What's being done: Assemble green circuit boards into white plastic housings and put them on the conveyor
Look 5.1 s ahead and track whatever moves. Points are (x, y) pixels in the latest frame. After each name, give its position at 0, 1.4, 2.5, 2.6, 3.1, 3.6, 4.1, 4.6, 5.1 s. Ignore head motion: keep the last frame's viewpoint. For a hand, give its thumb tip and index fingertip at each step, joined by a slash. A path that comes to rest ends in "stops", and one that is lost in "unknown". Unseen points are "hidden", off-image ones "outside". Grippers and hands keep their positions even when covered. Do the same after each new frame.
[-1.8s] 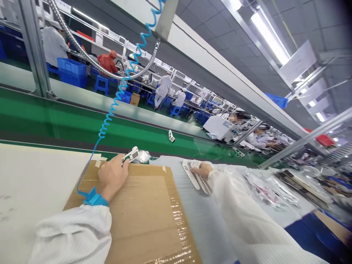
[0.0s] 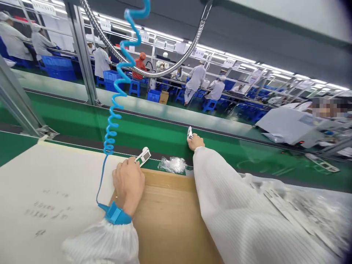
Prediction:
white housing with green circuit board: (142, 157) (182, 180) (186, 184) (185, 183) (161, 173) (175, 188) (180, 178) (220, 197) (232, 208)
white housing with green circuit board: (190, 135) (109, 162) stops
white plastic cover with window: hidden (250, 210) (250, 210) (250, 210) (250, 210) (237, 205) (187, 188) (216, 191) (227, 203)
left hand: (135, 163)/(135, 162) (160, 170)/(162, 168) (172, 176)/(175, 172) (168, 174)/(171, 170) (153, 164)/(154, 164) (181, 177)/(174, 167) (160, 161)/(164, 161) (184, 184)/(185, 172) (188, 190)/(181, 175)
right hand: (189, 139)/(191, 136) (190, 182)/(187, 186) (183, 167)/(180, 170) (182, 167)/(178, 174) (183, 167)/(182, 167) (237, 176)/(240, 179) (186, 173)/(182, 167) (202, 169)/(188, 170) (206, 169)/(193, 173)

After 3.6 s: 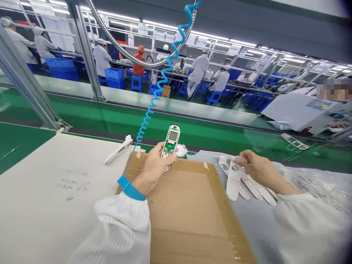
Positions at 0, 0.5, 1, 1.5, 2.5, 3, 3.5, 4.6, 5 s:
white housing with green circuit board: (171, 144) (178, 142) (218, 153) (228, 159) (164, 135) (106, 112) stops
white housing with green circuit board: (118, 150) (118, 150) (118, 150) (118, 150) (118, 150) (118, 150) (175, 155) (173, 153) (171, 154)
white plastic cover with window: (234, 180) (185, 156) (208, 152) (216, 158) (163, 136) (106, 112) stops
white plastic cover with window: (227, 170) (227, 170) (227, 170) (227, 170) (227, 170) (227, 170) (227, 170) (198, 169) (184, 161)
left hand: (181, 154)/(176, 148) (163, 144)/(167, 145) (185, 162)/(186, 154) (189, 168)/(182, 156) (153, 141)/(149, 135) (134, 135)/(128, 131) (181, 155)/(179, 159) (190, 163)/(180, 156) (184, 162)/(178, 154)
right hand: (236, 158)/(240, 161) (186, 153)/(184, 150) (200, 148)/(188, 151) (204, 147)/(192, 152) (195, 151)/(187, 152) (195, 153)/(188, 154) (192, 154)/(186, 154) (200, 151)/(196, 150) (193, 159)/(185, 149)

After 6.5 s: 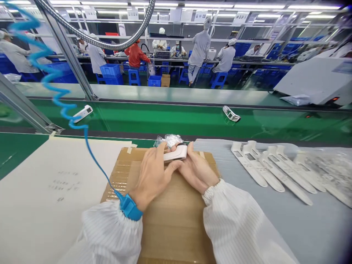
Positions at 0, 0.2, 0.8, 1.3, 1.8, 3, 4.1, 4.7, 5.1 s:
white housing with green circuit board: (175, 154) (164, 154) (174, 150) (131, 111) (50, 107) stops
white housing with green circuit board: (231, 114) (231, 114) (231, 114) (231, 114) (231, 114) (189, 113) (149, 144) (148, 148) (141, 144)
white plastic cover with window: (175, 153) (164, 153) (174, 150) (131, 111) (50, 107) stops
left hand: (178, 160)/(173, 147) (179, 159)/(176, 146) (169, 154)/(169, 150) (135, 120)/(134, 116) (148, 141)/(144, 136) (154, 150)/(155, 144) (158, 147)/(161, 147) (158, 149)/(161, 149) (152, 143)/(155, 147)
right hand: (187, 140)/(177, 145) (178, 147)/(171, 148) (187, 141)/(181, 142) (181, 145)/(177, 145) (178, 148)/(178, 146) (192, 117)/(193, 113) (169, 149)/(169, 153) (174, 144)/(173, 151) (175, 143)/(175, 142)

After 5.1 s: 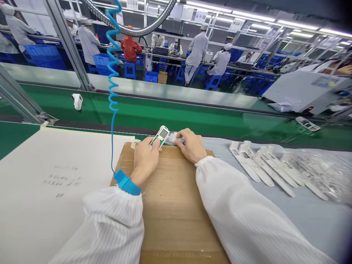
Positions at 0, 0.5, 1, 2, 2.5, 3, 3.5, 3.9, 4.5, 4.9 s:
white housing with green circuit board: (159, 138) (161, 133) (175, 138) (193, 143) (198, 142) (141, 114) (144, 107) stops
white plastic cover with window: (244, 162) (244, 160) (172, 142) (183, 144) (193, 142) (140, 114) (144, 107) stops
left hand: (159, 139)/(161, 143) (174, 143)/(169, 138) (169, 144)/(170, 135) (186, 151)/(182, 138) (175, 151)/(178, 145) (140, 121)/(138, 121) (155, 131)/(156, 129) (160, 146)/(163, 142) (155, 142)/(151, 136) (156, 141)/(151, 136)
right hand: (179, 139)/(179, 138) (234, 140)/(235, 140) (181, 139)/(178, 135) (186, 136)/(174, 141) (197, 133)/(191, 136) (191, 137)/(181, 136) (184, 142)/(185, 138) (181, 150)/(184, 138) stops

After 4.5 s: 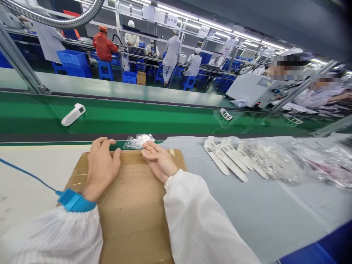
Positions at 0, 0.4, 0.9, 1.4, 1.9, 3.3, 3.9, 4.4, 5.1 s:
left hand: (118, 149)/(115, 143) (118, 148)/(115, 142) (117, 148)/(115, 143) (117, 149)/(117, 143) (117, 149)/(117, 143) (117, 149)/(117, 143) (118, 149)/(118, 145) (118, 149)/(118, 145) (121, 144)/(111, 133)

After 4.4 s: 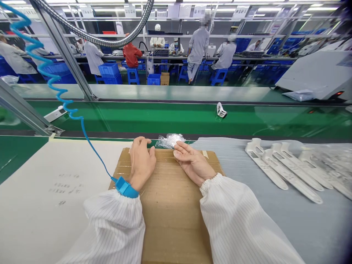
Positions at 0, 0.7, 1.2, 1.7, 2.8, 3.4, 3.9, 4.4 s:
white housing with green circuit board: (221, 111) (221, 111) (221, 111) hidden (158, 147) (148, 139) (138, 138) (139, 139)
left hand: (151, 147)/(151, 143) (155, 142)/(146, 132) (157, 140)/(158, 155) (156, 146)/(163, 145) (169, 148)/(175, 147) (161, 142)/(165, 141) (150, 140)/(151, 137) (150, 142)/(150, 139)

